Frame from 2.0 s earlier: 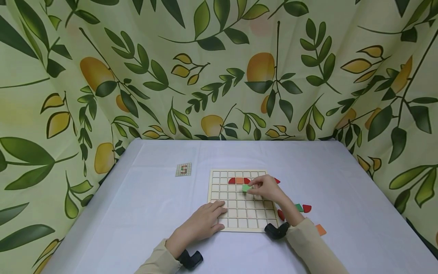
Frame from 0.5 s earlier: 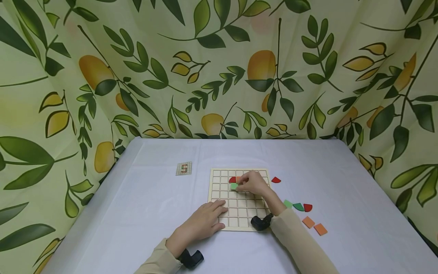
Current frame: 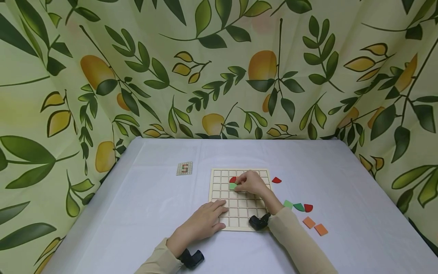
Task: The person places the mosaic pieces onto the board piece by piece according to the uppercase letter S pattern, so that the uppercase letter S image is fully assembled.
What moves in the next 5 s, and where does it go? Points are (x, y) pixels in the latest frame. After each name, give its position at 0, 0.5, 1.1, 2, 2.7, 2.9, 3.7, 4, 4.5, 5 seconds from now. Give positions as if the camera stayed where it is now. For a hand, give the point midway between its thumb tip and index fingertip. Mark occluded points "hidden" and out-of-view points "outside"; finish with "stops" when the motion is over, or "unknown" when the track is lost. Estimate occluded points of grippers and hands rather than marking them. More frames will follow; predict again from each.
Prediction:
right hand: (237, 189) (237, 189) (236, 189) (242, 192) (250, 194) (254, 195) (268, 200) (275, 201) (285, 203) (292, 202)

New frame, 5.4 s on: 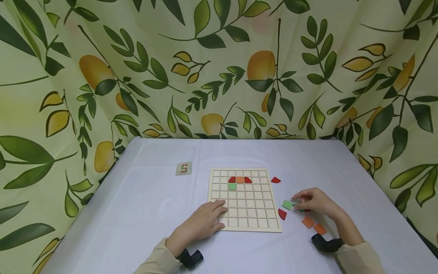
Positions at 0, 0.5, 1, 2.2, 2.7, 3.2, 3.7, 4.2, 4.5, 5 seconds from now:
dark green quarter-circle tile: (299, 207) (299, 207) (298, 206) (295, 202) (288, 201) (283, 201) (274, 196) (264, 195) (258, 195) (250, 194)
right hand: (297, 207) (302, 210) (304, 211) (301, 206) (293, 205) (288, 205) (278, 201) (269, 198) (263, 199) (255, 197)

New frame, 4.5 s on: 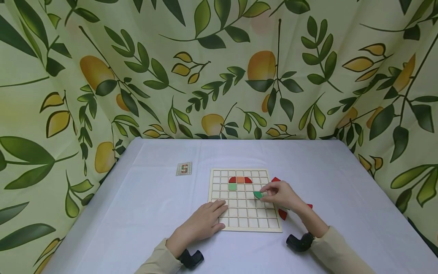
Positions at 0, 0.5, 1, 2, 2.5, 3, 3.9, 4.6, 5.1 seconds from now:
dark green quarter-circle tile: (258, 195) (250, 194) (244, 193) (235, 193) stops
right hand: (263, 199) (255, 197) (249, 197) (239, 197) (238, 197) (237, 197) (237, 197) stops

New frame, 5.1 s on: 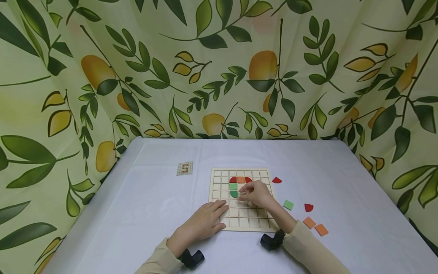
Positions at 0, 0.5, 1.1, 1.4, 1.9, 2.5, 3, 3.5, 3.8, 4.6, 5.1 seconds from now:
right hand: (241, 198) (249, 201) (264, 202) (271, 203) (283, 206) (297, 214) (304, 219) (311, 223) stops

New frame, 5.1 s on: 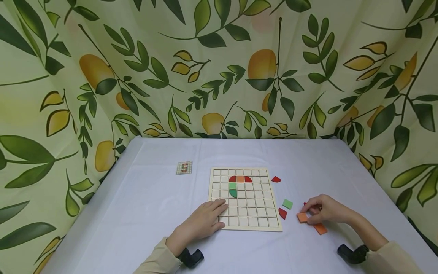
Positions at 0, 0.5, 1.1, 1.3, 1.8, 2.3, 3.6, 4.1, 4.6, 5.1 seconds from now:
orange square tile: (302, 217) (295, 212) (284, 205) (280, 204) (270, 200) (262, 198) (245, 195) (243, 194) stops
right hand: (308, 221) (300, 216) (289, 209) (285, 207) (275, 203) (267, 202) (249, 198) (246, 197) stops

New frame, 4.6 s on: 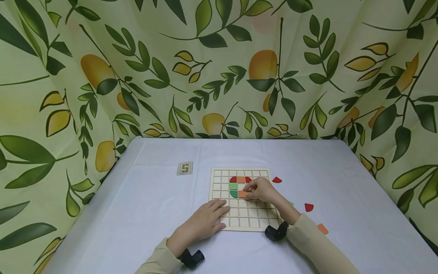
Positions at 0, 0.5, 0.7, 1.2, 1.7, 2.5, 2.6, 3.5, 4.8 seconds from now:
right hand: (247, 196) (246, 197) (246, 197) (250, 197) (259, 202) (275, 202) (277, 202) (297, 205) (316, 211)

